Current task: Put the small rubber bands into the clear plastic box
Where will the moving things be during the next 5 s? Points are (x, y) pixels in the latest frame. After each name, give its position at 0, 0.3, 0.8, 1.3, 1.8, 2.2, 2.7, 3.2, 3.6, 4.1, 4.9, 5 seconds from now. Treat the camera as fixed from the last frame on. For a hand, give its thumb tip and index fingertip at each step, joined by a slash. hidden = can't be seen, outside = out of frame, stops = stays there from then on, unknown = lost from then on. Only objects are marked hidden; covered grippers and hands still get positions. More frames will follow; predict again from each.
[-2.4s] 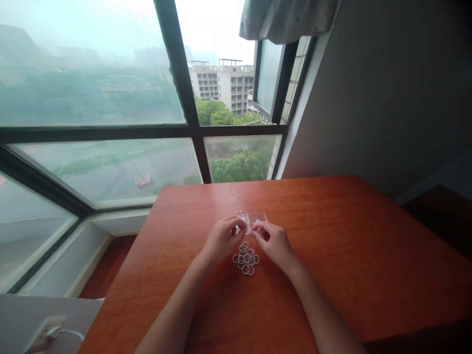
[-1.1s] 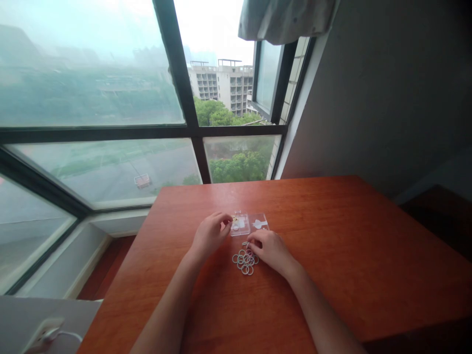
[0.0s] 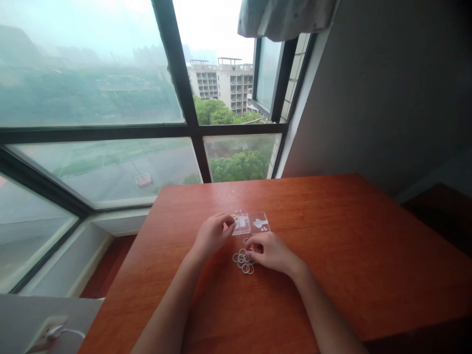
small yellow rubber band: (246, 252) (247, 253) (247, 234) (249, 233) (248, 233) (233, 221) hidden hidden hidden hidden hidden hidden
small yellow rubber band: hidden hidden hidden hidden hidden hidden (251, 256) (249, 234) (249, 234) (234, 218) hidden hidden
left hand: (232, 226)/(233, 228) (229, 224)/(232, 225) (243, 231)/(244, 232) (245, 235)/(247, 238) (244, 235)/(246, 238) (229, 225)/(231, 225) (229, 223)/(231, 224) (244, 231)/(246, 233) (245, 235)/(249, 237) (229, 223)/(231, 226) stops
right hand: (249, 253)/(247, 252) (250, 257)/(248, 256) (249, 238)/(251, 240) (250, 234)/(252, 236) (250, 234)/(252, 236) (251, 250)/(253, 251) (254, 263)/(250, 258) (250, 237)/(253, 239) (252, 234)/(254, 236) (251, 238)/(252, 240) (248, 272)/(245, 265) (248, 273)/(245, 266)

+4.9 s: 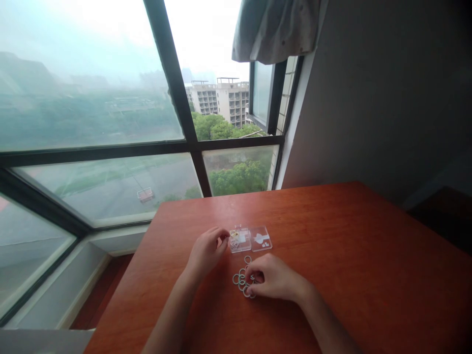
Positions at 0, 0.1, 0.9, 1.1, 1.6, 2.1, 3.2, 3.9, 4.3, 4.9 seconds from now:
small yellow rubber band: (248, 285) (248, 286) (249, 263) (249, 260) (250, 252) (234, 239) hidden hidden hidden hidden
small pale yellow rubber band: (252, 293) (252, 293) (252, 293) (252, 293) (252, 293) (252, 293) (252, 290) (249, 248) (233, 237) hidden
left hand: (226, 239)/(229, 240) (226, 239)/(229, 240) (230, 242)/(234, 243) (231, 243)/(234, 245) (247, 254)/(250, 258) (228, 246)/(231, 248) (229, 239)/(232, 239) (243, 249)/(245, 251) (227, 244)/(231, 246) (226, 244)/(231, 243)
right hand: (250, 295)/(248, 287) (251, 297)/(247, 288) (251, 264)/(252, 265) (250, 261)/(252, 262) (251, 253)/(254, 255) (256, 282)/(254, 279) (253, 294)/(255, 291) (256, 248)/(255, 249) (253, 259)/(254, 264) (252, 268)/(255, 269)

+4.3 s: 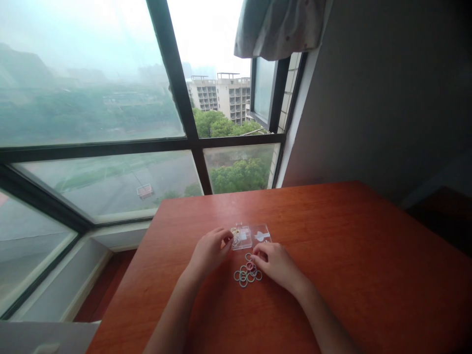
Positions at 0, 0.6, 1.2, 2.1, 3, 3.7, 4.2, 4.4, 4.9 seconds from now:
small pink rubber band: (249, 265) (251, 264) (254, 253) (251, 248) (243, 237) hidden hidden hidden hidden
small pink rubber band: (252, 270) (252, 270) (252, 270) (252, 270) (252, 265) (250, 246) (252, 243) (246, 240) (245, 239)
left hand: (229, 242)/(232, 243) (228, 242)/(233, 240) (235, 241)/(237, 243) (246, 248)/(248, 250) (239, 239)/(241, 242) (245, 242)/(245, 244) (245, 245)/(248, 246) (241, 240)/(242, 242) (235, 238)/(237, 238)
right hand: (253, 256)/(255, 261) (252, 264)/(255, 265) (257, 254)/(257, 258) (255, 248)/(256, 252) (253, 265)/(254, 264) (255, 252)/(256, 255) (256, 246)/(257, 249) (257, 249)/(257, 253) (259, 254)/(257, 256)

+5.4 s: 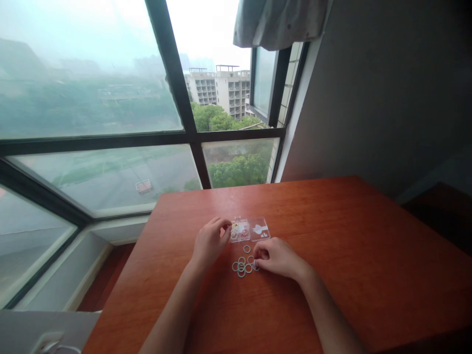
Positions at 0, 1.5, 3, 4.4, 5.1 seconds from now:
small purple rubber band: (255, 262) (243, 231) hidden hidden hidden
small pale pink rubber band: (251, 260) (251, 260) (254, 257) (248, 239) (242, 231)
left hand: (229, 228)/(232, 229) (237, 232)/(239, 233) (234, 230)/(238, 231) (244, 237)/(246, 239) (238, 232)/(239, 236)
right hand: (258, 263)/(256, 260) (258, 242)/(257, 245) (256, 257)/(255, 258) (251, 239)/(252, 243) (256, 235)/(255, 238)

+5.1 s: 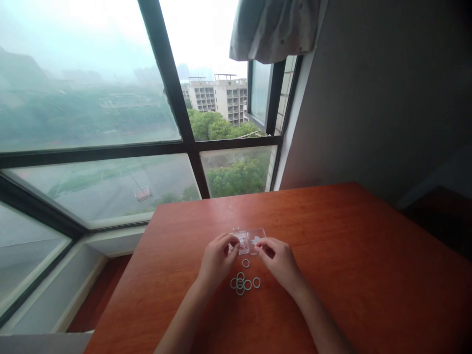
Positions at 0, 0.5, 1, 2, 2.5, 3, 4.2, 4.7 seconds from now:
small pale lilac rubber band: (257, 282) (257, 282) (257, 282) (249, 252) (243, 242) hidden hidden hidden
small pale blue rubber band: (246, 263) (246, 263) (246, 263) (246, 263) (246, 263) (246, 263) (248, 266) (249, 247)
left hand: (238, 245)/(239, 249) (234, 244)/(236, 244) (230, 242)/(232, 243) (248, 255)/(249, 256) (238, 245)/(241, 247) (235, 240)/(237, 241) (231, 243)/(233, 236) (246, 251)/(249, 251)
right hand: (257, 248)/(255, 251) (259, 251)/(257, 254) (260, 280)/(258, 276) (253, 253)/(255, 256) (253, 252)/(251, 251) (251, 260)/(245, 253) (250, 265)/(251, 267) (254, 250)/(254, 253)

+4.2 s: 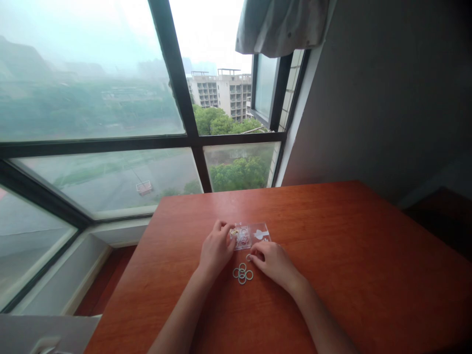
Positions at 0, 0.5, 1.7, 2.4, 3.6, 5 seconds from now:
small pale blue rubber band: (249, 258) (251, 239) hidden hidden hidden hidden
small pale blue rubber band: (249, 275) (249, 275) (249, 275) (250, 276) (250, 239) (244, 234)
left hand: (233, 236)/(235, 229) (248, 244)/(250, 244) (233, 233)/(236, 232) (234, 234)/(238, 232) (247, 243)/(251, 243) (234, 234)/(238, 233)
right hand: (251, 257)/(252, 259) (255, 243)/(256, 246) (253, 273)/(251, 268) (253, 278)/(251, 270) (257, 243)/(257, 246) (245, 271)/(245, 268)

